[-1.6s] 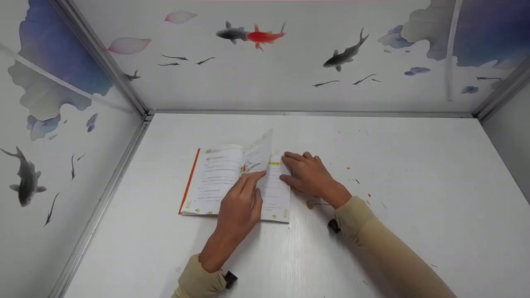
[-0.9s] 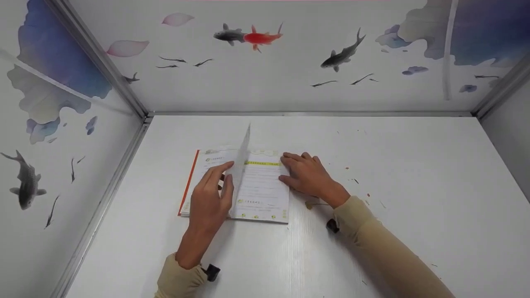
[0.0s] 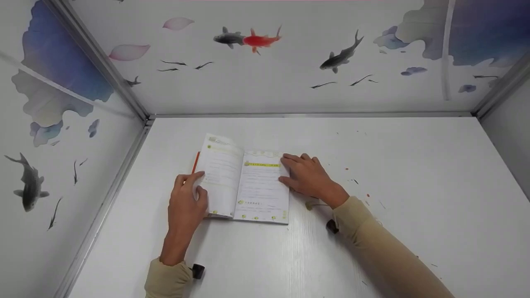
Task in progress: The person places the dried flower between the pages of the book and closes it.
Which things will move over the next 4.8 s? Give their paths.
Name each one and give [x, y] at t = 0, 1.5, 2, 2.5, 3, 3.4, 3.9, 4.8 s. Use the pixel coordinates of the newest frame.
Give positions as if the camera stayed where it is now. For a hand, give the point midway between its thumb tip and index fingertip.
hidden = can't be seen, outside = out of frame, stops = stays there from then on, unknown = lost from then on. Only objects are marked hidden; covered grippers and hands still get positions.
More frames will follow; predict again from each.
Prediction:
left hand: [206, 181] [219, 184] [216, 180] stops
right hand: [284, 170] [284, 169] [284, 169] [284, 169] [289, 166] [311, 174] [320, 197] [316, 189]

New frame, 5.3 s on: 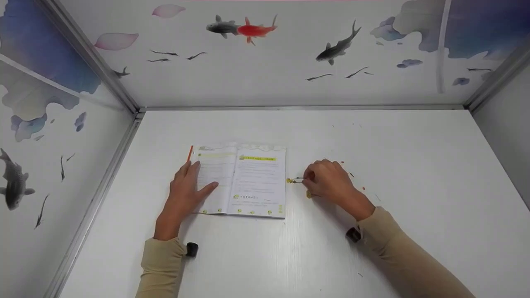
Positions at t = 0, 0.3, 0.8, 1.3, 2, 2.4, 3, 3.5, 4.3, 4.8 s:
dried yellow flower with forked stem: [297, 180] [297, 179] [298, 180] [301, 182] [301, 183] [301, 182] [300, 180] [300, 182] [297, 183] [288, 167]
right hand: [309, 181] [311, 180] [315, 179] [319, 183] [324, 182] [321, 184] [323, 182] [320, 179] [315, 182] [303, 169]

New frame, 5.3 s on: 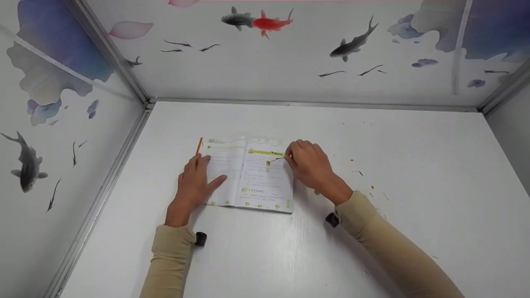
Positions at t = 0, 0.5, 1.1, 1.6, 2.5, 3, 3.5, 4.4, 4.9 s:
dried yellow flower with forked stem: [277, 159] [265, 160] [266, 158] [268, 160] [268, 160] [268, 160] [268, 160] [264, 154] hidden
left hand: [222, 167] [222, 167] [221, 167] [221, 167] [219, 161] [286, 185] [290, 189] [268, 175] [256, 170]
right hand: [292, 158] [280, 158] [280, 158] [292, 153] [291, 155] [292, 155] [292, 154] [294, 152] [291, 156]

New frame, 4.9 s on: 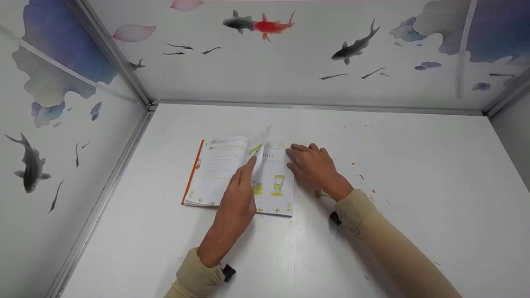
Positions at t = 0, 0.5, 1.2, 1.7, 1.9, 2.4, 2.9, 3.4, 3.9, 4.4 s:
left hand: [256, 173] [243, 174] [223, 178] [216, 179] [214, 177] [215, 172] stops
right hand: [291, 159] [291, 159] [292, 158] [292, 159] [292, 159] [292, 159] [311, 159] [335, 195] [347, 202] [348, 198]

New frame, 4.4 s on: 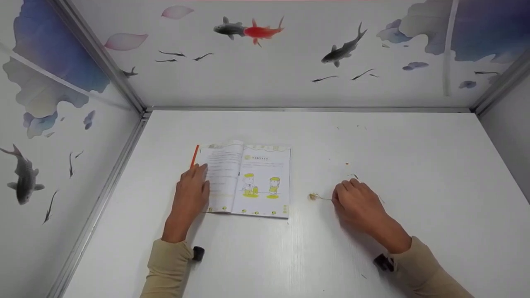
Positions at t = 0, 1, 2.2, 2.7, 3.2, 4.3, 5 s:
dried yellow flower with single stem: [320, 198] [277, 174] [253, 171] [260, 171] stops
right hand: [342, 198] [301, 174] [273, 168] [290, 158] stops

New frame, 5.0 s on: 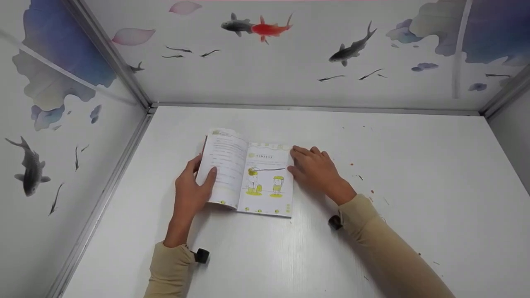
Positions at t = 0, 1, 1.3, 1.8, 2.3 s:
book with orange cover: [244, 175] [245, 174] [247, 173] [255, 174] [263, 174]
left hand: [213, 162] [220, 161] [223, 161] [241, 163] [278, 176]

